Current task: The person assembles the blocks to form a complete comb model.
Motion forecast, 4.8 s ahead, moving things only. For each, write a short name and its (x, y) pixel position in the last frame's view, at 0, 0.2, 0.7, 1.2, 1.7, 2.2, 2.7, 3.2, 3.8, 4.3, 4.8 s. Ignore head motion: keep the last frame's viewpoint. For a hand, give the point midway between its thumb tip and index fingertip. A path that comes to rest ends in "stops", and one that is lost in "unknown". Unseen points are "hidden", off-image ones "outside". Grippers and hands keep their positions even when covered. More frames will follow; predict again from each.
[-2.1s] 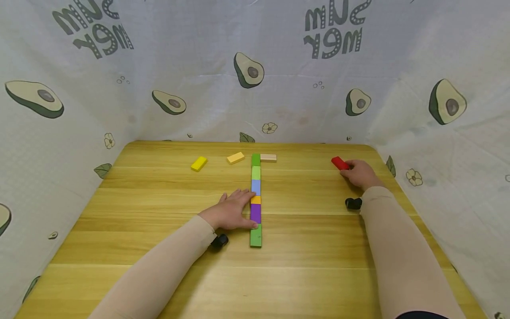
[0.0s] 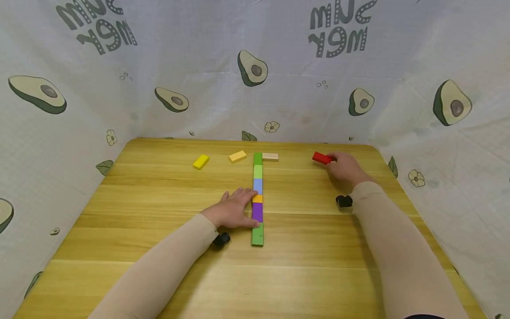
red block: (322, 159) (310, 159) (287, 164) (276, 166) (271, 166) stops
right hand: (338, 160) (325, 160) (302, 165) (291, 168) (286, 167) (285, 167) (285, 166) (281, 172) (269, 215) (267, 218) (266, 218)

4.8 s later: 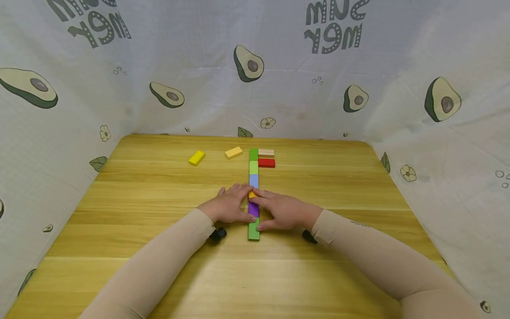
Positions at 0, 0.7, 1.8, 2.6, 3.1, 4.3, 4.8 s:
bright yellow block: (197, 158) (197, 158) (197, 158) (198, 157) (198, 158) (235, 162) (251, 165)

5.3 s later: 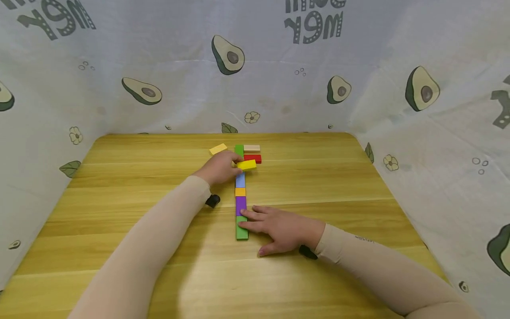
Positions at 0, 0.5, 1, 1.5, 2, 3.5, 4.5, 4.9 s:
bright yellow block: (246, 165) (253, 167) (256, 170) (253, 167) stops
left hand: (252, 167) (258, 169) (261, 171) (259, 169) (257, 167) (221, 149) stops

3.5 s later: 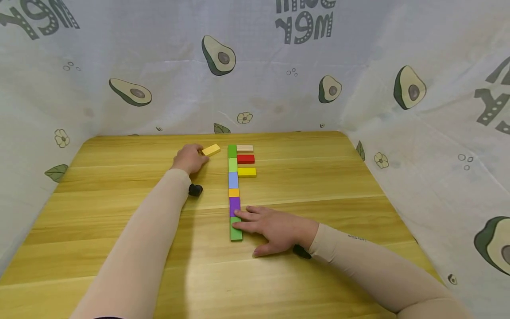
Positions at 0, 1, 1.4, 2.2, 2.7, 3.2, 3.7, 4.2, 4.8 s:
pale orange block: (210, 150) (210, 151) (210, 152) (209, 155) (213, 159) (240, 178) (248, 185) stops
left hand: (214, 153) (212, 154) (212, 156) (212, 157) (218, 162) (244, 180) (252, 188) stops

